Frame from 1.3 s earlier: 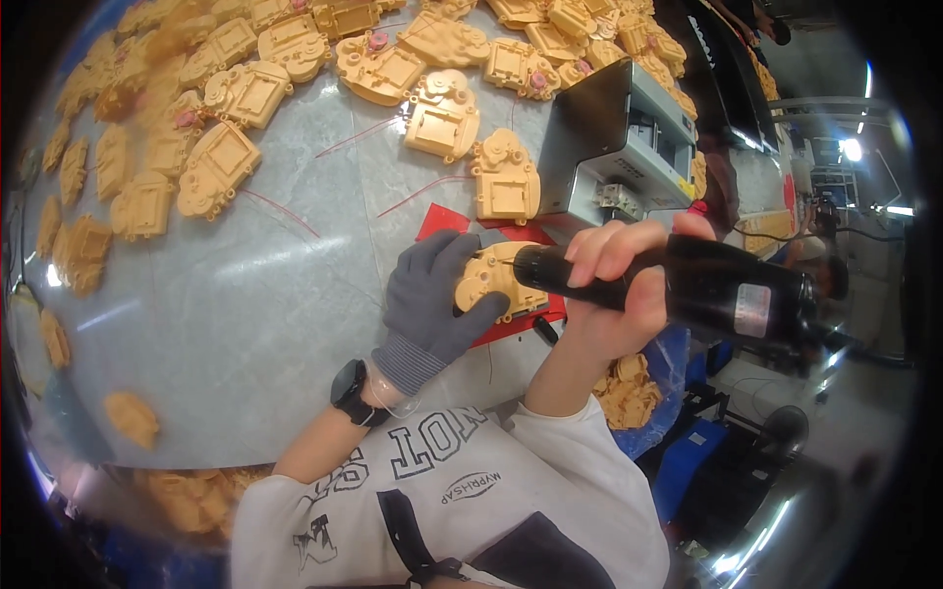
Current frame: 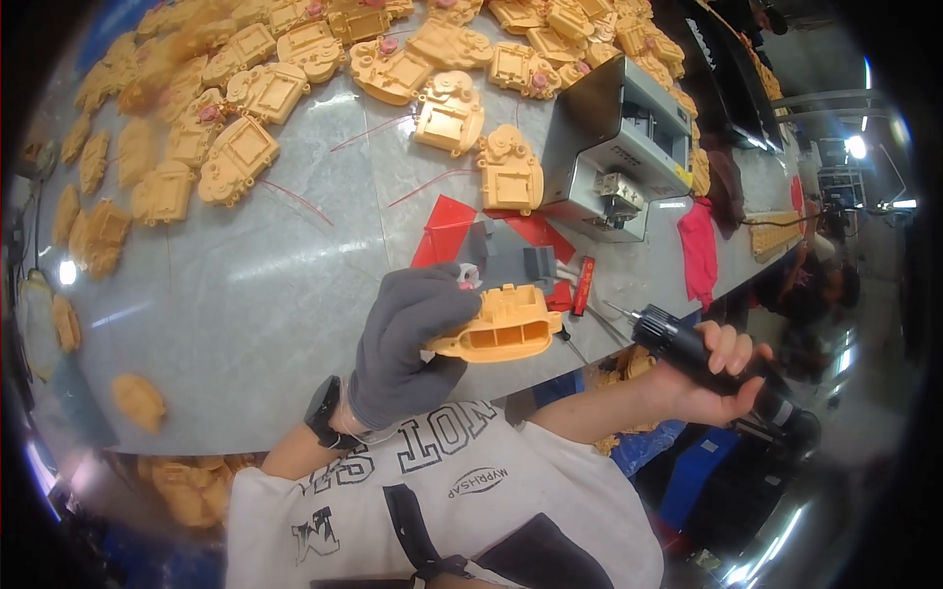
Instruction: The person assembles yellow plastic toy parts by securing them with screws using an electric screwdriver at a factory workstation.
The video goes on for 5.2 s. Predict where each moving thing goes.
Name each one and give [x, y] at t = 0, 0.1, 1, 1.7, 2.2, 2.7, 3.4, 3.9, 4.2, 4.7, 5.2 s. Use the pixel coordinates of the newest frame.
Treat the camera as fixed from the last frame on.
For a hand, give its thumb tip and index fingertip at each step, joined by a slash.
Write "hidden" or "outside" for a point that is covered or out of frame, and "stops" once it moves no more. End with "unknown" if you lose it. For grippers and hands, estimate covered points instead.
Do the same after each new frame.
black electric screwdriver: [715, 368] [706, 362] [699, 353] [690, 349] [686, 342] [683, 340] [707, 274] [720, 219] [712, 294] [673, 310] [669, 302]
yellow plastic toy shell: [497, 325] [493, 332] [212, 253] stops
yellow plastic toy shell: [510, 169] [510, 169] [510, 169] [489, 208] [518, 249] [518, 266] [518, 265] [516, 272] [511, 266] stops
left hand: [452, 342]/[472, 301] [448, 347]/[465, 308] [291, 255]/[291, 195] [474, 218]/[469, 186] [508, 253]/[503, 223] [497, 250]/[493, 238] [507, 255]/[511, 223] [493, 266]/[506, 230] [479, 314]/[489, 260] [478, 322]/[489, 263] [476, 322]/[489, 262]
right hand: [761, 392]/[772, 355] [756, 381]/[766, 342] [725, 354]/[736, 324] [704, 343]/[718, 318] [699, 336]/[716, 307] [695, 335]/[711, 307] unknown

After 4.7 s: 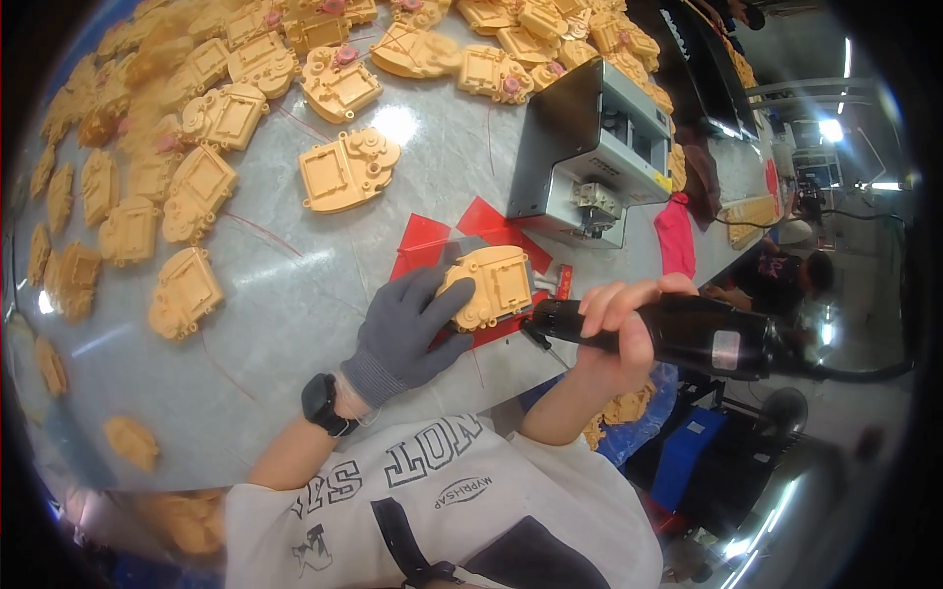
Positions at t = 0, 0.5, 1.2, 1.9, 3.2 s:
black electric screwdriver: [656, 330] [651, 324] [700, 215] [621, 382] [707, 216]
right hand: [632, 324]/[673, 278] [601, 312]/[653, 276] [695, 197]/[718, 182] [556, 394]/[620, 331] [690, 193]/[712, 177]

